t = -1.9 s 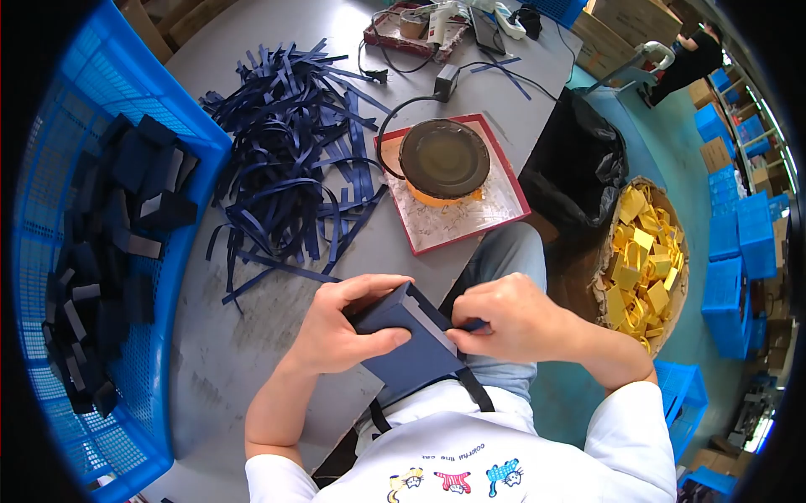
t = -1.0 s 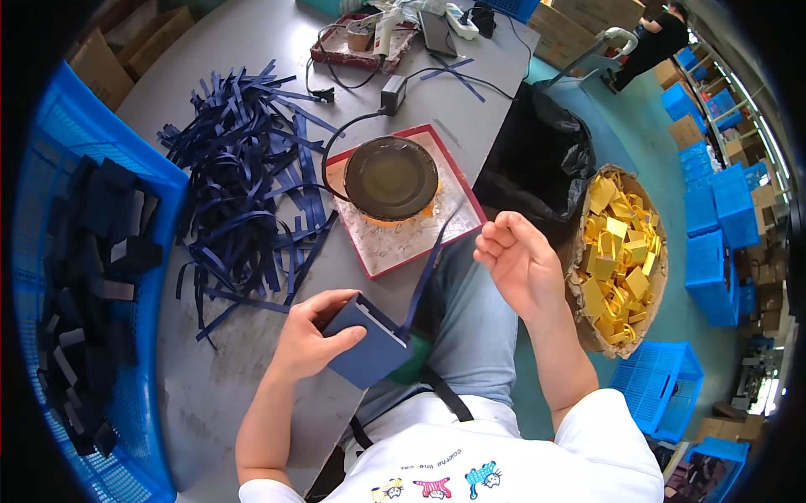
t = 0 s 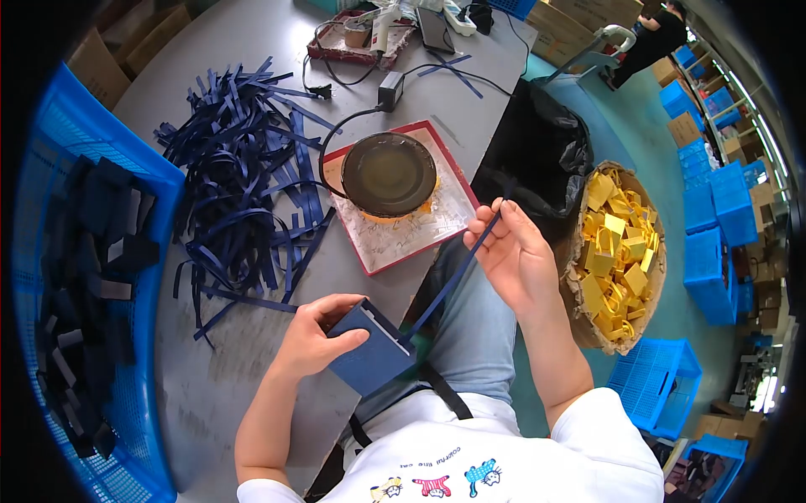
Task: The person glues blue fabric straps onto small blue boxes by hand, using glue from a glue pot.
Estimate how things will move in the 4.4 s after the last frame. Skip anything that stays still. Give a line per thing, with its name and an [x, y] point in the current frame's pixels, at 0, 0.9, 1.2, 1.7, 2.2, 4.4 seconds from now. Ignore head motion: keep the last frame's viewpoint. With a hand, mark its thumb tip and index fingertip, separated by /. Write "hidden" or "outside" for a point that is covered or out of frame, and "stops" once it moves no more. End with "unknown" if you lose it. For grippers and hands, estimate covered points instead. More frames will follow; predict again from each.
small blue box: [370, 348] [376, 344] [374, 348] [373, 384] [367, 384] [374, 398]
blue fabric strap: [456, 277] [433, 277] [430, 288] [415, 333] [410, 334] [376, 329]
left hand: [369, 335]/[369, 301] [375, 332]/[373, 299] [372, 337]/[371, 299] [371, 386]/[364, 336] [375, 389]/[366, 339] unknown
right hand: [510, 204]/[503, 202] [433, 190]/[438, 201] [448, 214]/[453, 222] [396, 349]/[407, 344] [390, 350]/[401, 342] [417, 405]/[428, 396]

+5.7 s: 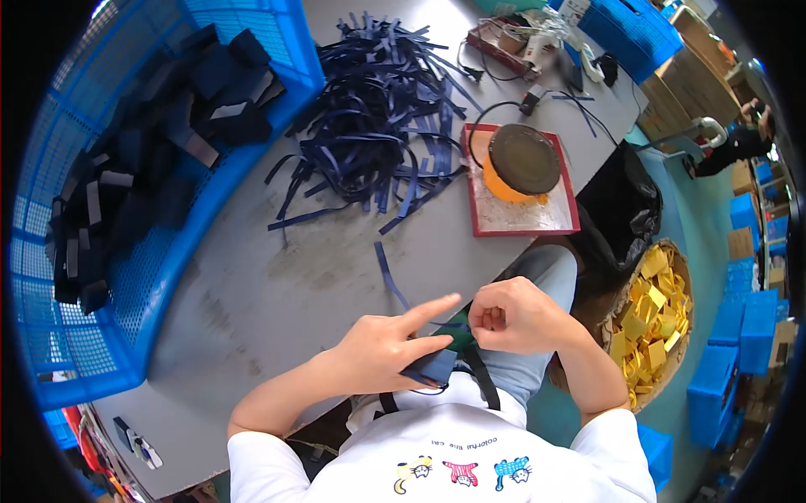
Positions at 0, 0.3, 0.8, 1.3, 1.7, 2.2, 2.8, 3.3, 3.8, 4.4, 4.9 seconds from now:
small blue box: [431, 366] [474, 366] [494, 320] [485, 319] [486, 312] [473, 295] [475, 294] [476, 292] [473, 282] stops
blue fabric strap: hidden [468, 397] hidden hidden hidden [446, 319] [440, 314] [434, 310] [439, 293] stops
blue fabric strap: [393, 284] [475, 303] [533, 273] [548, 252] [551, 256] [553, 292] [521, 324] [515, 292] [535, 268] [533, 269] [527, 270]
left hand: [436, 381]/[443, 340] [471, 376]/[496, 326] [490, 323]/[506, 288] [481, 323]/[495, 291] [484, 309]/[494, 276] [468, 292]/[477, 249] unknown
right hand: [486, 331]/[486, 325] [520, 297]/[511, 288] [570, 217]/[560, 221] [566, 182]/[559, 196] [563, 188]/[562, 203] [543, 284]/[548, 292] [519, 321]/[528, 321] [556, 277]/[556, 268] [598, 234]/[584, 232] [574, 192]/[566, 205] [560, 182]/[557, 199]

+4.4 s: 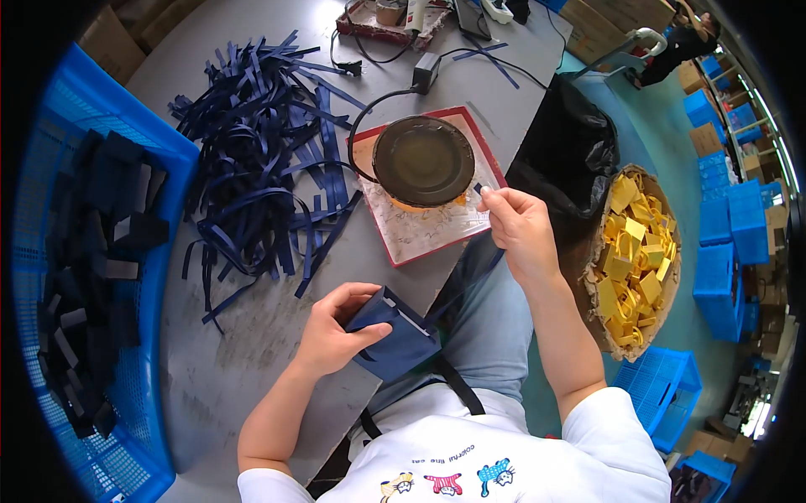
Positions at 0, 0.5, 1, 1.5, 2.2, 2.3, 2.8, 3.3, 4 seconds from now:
small blue box: [393, 336] [394, 335] [395, 347] [407, 398] [406, 390] [401, 382] outside hidden hidden
small blue box: [141, 230] [141, 230] [141, 230] [141, 230] [141, 230] [141, 230] [141, 230] [141, 230] [163, 336]
blue fabric strap: [364, 355] [366, 356] [362, 368] [372, 427] [373, 419] [370, 411] hidden hidden hidden
blue fabric strap: [476, 274] [468, 274] [495, 294] [455, 348] [447, 329] [428, 342] outside hidden hidden
left hand: [392, 329]/[384, 292] [393, 329]/[385, 293] [391, 342]/[387, 299] [401, 406]/[404, 348] [400, 395]/[400, 338] [395, 391]/[393, 334] outside [159, 324]/[132, 294] [145, 368]/[123, 349]
right hand: [491, 188]/[485, 208] [471, 180]/[473, 201] [480, 234]/[489, 253] [430, 369]/[446, 367] [435, 344]/[431, 319] [450, 301]/[444, 280] [341, 316]/[348, 314] [330, 321]/[344, 323] [252, 323]/[247, 320]

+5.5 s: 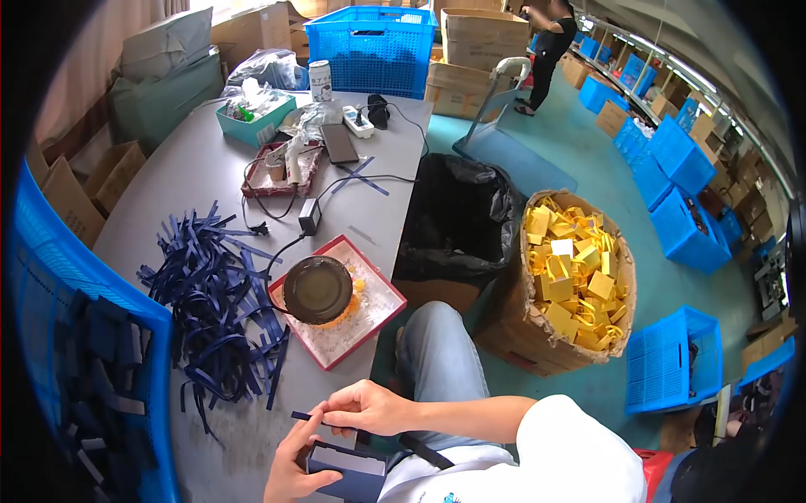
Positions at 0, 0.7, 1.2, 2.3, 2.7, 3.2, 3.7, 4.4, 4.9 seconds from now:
small blue box: [346, 473] [347, 452] [365, 448] [365, 442] [336, 443] [333, 454] [335, 452] [334, 444] [333, 442]
blue fabric strap: [330, 420] [364, 362] [399, 342] [390, 346] [385, 382] [382, 422] [368, 418] [362, 391] [381, 365]
left hand: [350, 475]/[323, 409] [339, 443]/[331, 401] [354, 440]/[355, 406] [355, 445]/[351, 412] [322, 448]/[308, 407] [321, 460]/[305, 418] [328, 449]/[313, 414] [319, 440]/[316, 404] [323, 437]/[319, 404]
right hand: [331, 418]/[331, 427] [360, 360]/[353, 366] [369, 301]/[372, 314] [364, 301]/[374, 309] [352, 405]/[362, 402] [355, 441]/[364, 434] [365, 427]/[367, 414] [367, 394]/[358, 401] [406, 331]/[398, 331]

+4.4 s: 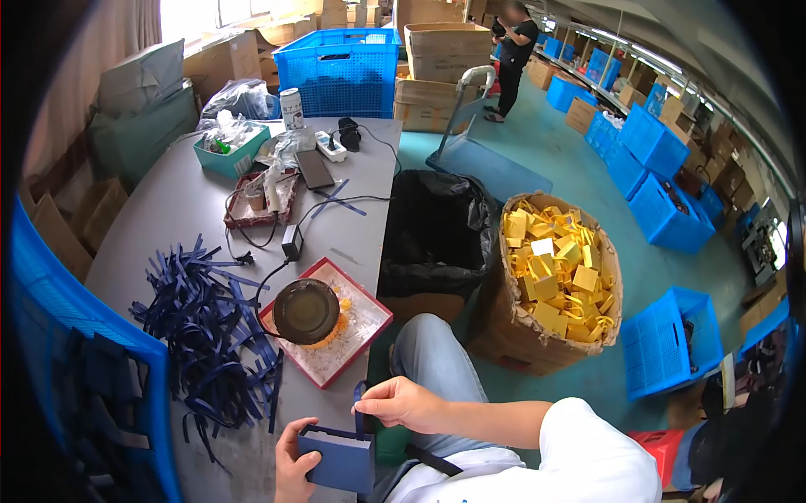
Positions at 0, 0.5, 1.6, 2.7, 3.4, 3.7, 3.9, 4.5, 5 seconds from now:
small blue box: [338, 459] [337, 458] [355, 456] [349, 452] [341, 462] [342, 472] [341, 473] [332, 444] [350, 464]
blue fabric strap: [359, 405] [374, 378] [378, 393] [363, 385] [362, 437] [367, 453] [366, 455] [322, 392] [326, 412]
left hand: [322, 454]/[316, 420] [325, 452]/[319, 420] [346, 451]/[340, 421] [342, 448]/[339, 419] [338, 462]/[334, 430] [343, 477]/[337, 440] [342, 478]/[337, 440] [329, 452]/[312, 424] [323, 454]/[322, 438]
right hand: [363, 405]/[356, 413] [392, 339]/[385, 341] [378, 319]/[373, 319] [334, 315]/[342, 326] [348, 428]/[360, 426] [350, 450]/[363, 443] [349, 448]/[362, 443] [352, 417]/[353, 408] [381, 455]/[382, 444]

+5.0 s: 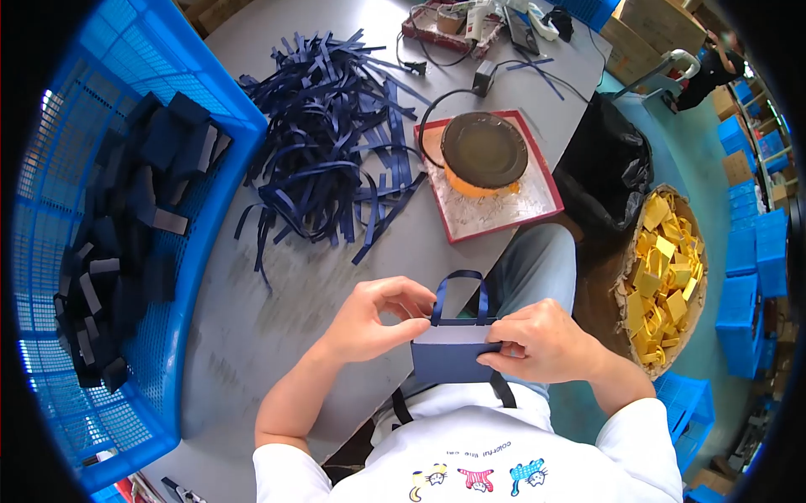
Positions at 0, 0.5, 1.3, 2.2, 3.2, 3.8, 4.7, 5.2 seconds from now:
small blue box: [453, 352] [445, 364] [447, 369] [393, 433] [406, 391] [465, 378] [492, 341] [482, 340]
blue fabric strap: [463, 274] [443, 276] [444, 281] hidden hidden hidden hidden hidden
blue fabric strap: [389, 218] [389, 218] [389, 218] [389, 218] [475, 309] [475, 321] [562, 279] [538, 256]
left hand: [429, 325]/[436, 303] [425, 332]/[423, 333] [429, 338]/[434, 319] [397, 396]/[425, 416] [397, 411]/[396, 310] [465, 388]/[462, 291] [490, 335]/[509, 286] [481, 340]/[507, 293]
right hand: [494, 358]/[506, 346] [484, 363]/[494, 355] [487, 365]/[496, 356] [408, 262]/[402, 253] [484, 295]/[470, 272] [486, 319]/[487, 296] [569, 218]/[560, 229] [536, 176]/[536, 193]

